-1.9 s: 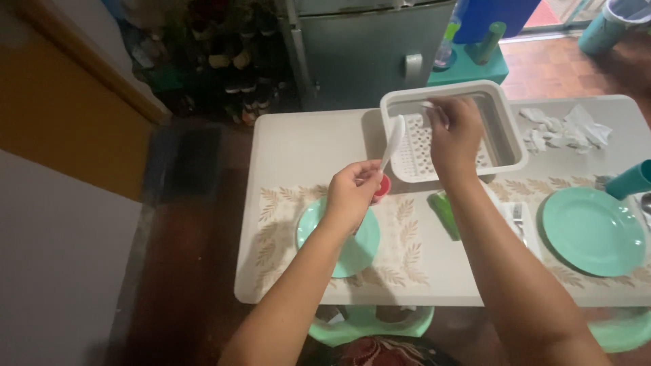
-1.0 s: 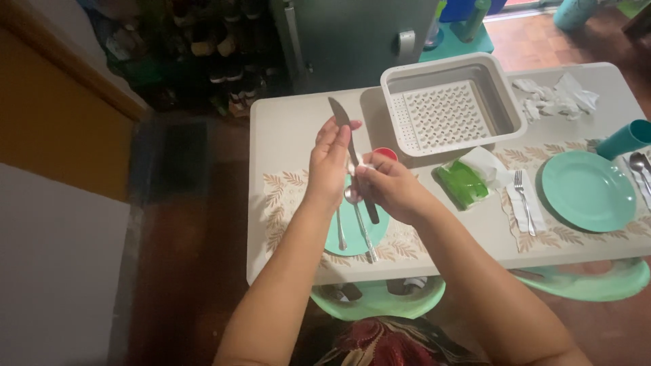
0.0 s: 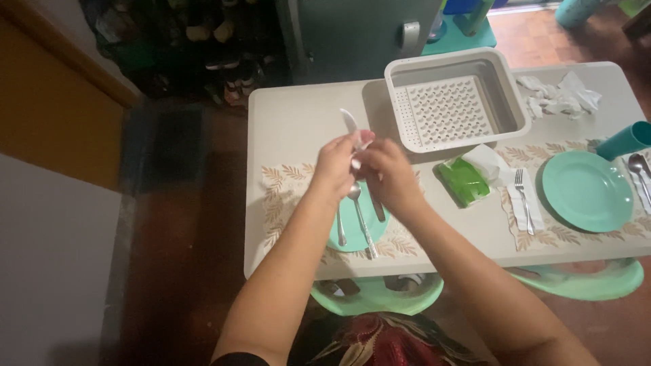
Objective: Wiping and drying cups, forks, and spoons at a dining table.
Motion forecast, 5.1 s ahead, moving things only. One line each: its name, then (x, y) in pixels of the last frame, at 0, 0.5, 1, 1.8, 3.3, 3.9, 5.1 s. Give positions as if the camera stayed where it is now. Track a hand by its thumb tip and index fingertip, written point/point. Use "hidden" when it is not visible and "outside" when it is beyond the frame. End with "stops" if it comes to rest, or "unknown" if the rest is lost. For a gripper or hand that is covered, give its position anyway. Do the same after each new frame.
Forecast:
steel table knife: (362, 163) (357, 157) (365, 178) (386, 164) (341, 198) (331, 203) (331, 203)
small crumpled tissue: (357, 163) (370, 194) (377, 166) (406, 113) hidden (476, 166) hidden
white collapsible dish rack: (457, 101) (457, 101) (457, 101) (457, 101) (457, 101) (457, 101) (487, 85)
left hand: (356, 136)/(367, 137) (345, 134)/(355, 133) (356, 177)/(365, 179) (376, 190)/(385, 181) (343, 200)/(350, 203) (338, 206)/(329, 198) (421, 93)/(409, 70)
right hand: (363, 169)/(357, 157) (373, 192)/(371, 192) (385, 168)/(385, 159) (416, 112)/(415, 107) (371, 252)/(359, 245) (476, 166)/(477, 159) (531, 102)/(540, 87)

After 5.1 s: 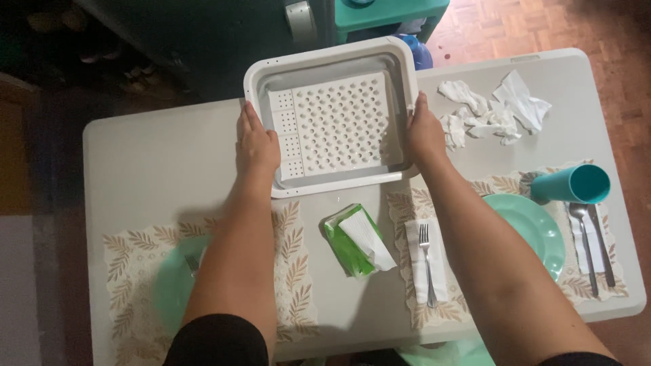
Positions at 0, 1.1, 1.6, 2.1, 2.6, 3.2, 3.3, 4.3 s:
white collapsible dish rack: (332, 119) (334, 120) (348, 100) (602, 85) outside outside outside outside
left hand: (267, 129)/(245, 101) (261, 125)/(255, 123) (258, 107)/(254, 104) (453, 25)/(431, 7) outside outside outside outside
right hand: (413, 115)/(424, 93) (463, 124)/(465, 120) (435, 108)/(451, 102) outside outside outside outside outside

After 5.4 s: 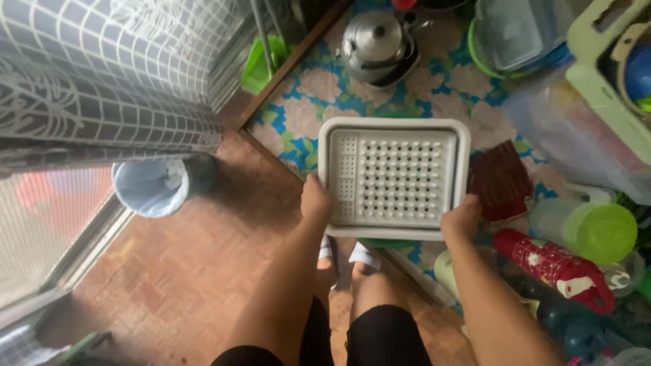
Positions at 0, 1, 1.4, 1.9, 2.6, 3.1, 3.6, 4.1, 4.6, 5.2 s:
left hand: (327, 193)/(318, 184) outside outside outside outside outside outside outside outside outside
right hand: (455, 210)/(466, 196) outside outside outside outside outside outside outside outside outside

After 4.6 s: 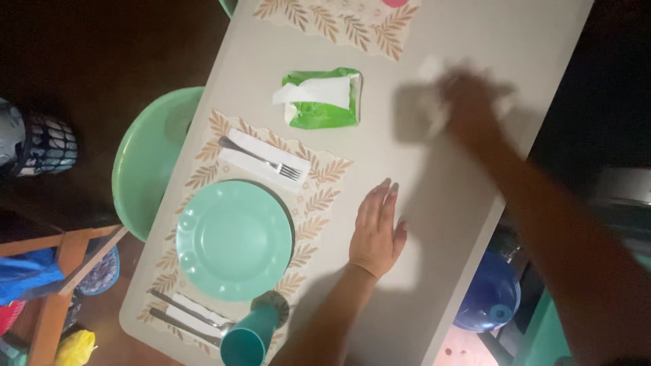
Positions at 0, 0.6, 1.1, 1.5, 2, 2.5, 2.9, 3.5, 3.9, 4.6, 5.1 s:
bunch of used tissues: (439, 89) (385, 228) (384, 250) (360, 293) (328, 349) outside outside outside outside outside hidden
left hand: (402, 226)/(394, 190) (399, 240)/(382, 203) (371, 271)/(373, 241) (359, 361)/(362, 331) outside/(337, 351) outside outside outside outside outside outside
right hand: (434, 120)/(436, 83) (410, 234)/(387, 216) (386, 257)/(393, 221) (356, 334)/(367, 315) (324, 356)/(340, 333) outside/(361, 360) outside outside outside outside outside

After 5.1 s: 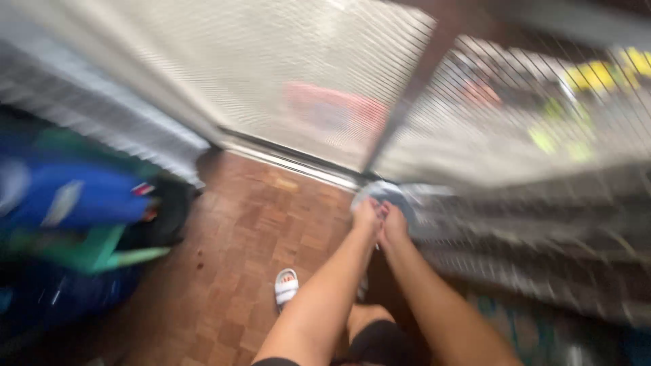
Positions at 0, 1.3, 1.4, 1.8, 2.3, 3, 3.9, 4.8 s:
left hand: (369, 199)/(377, 200) outside outside unknown
right hand: (389, 204)/(382, 200) outside outside unknown

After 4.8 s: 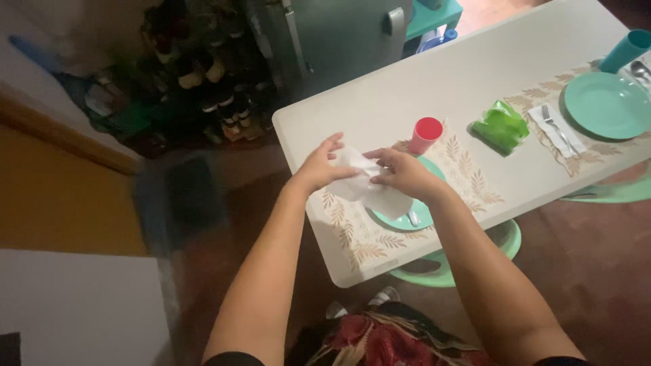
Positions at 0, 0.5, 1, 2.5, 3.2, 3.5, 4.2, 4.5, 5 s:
white paper napkin: (358, 175) (366, 191) (367, 193) (353, 214) (358, 218) (357, 219) (375, 223) (375, 220) (376, 212)
left hand: (358, 175)/(339, 134) (357, 177)/(354, 176) (349, 174)/(343, 171) (331, 208)/(325, 203) (337, 205)/(331, 203) (337, 205)/(333, 202) (360, 219)/(363, 211) (359, 216)/(364, 208) (366, 205)/(370, 177)
right hand: (373, 182)/(367, 156) (380, 190)/(383, 176) (388, 188)/(393, 189) (378, 226)/(383, 226) (389, 214)/(395, 217) (390, 214)/(394, 220) (393, 222)/(408, 229) (384, 217)/(380, 227) (379, 213)/(386, 209)

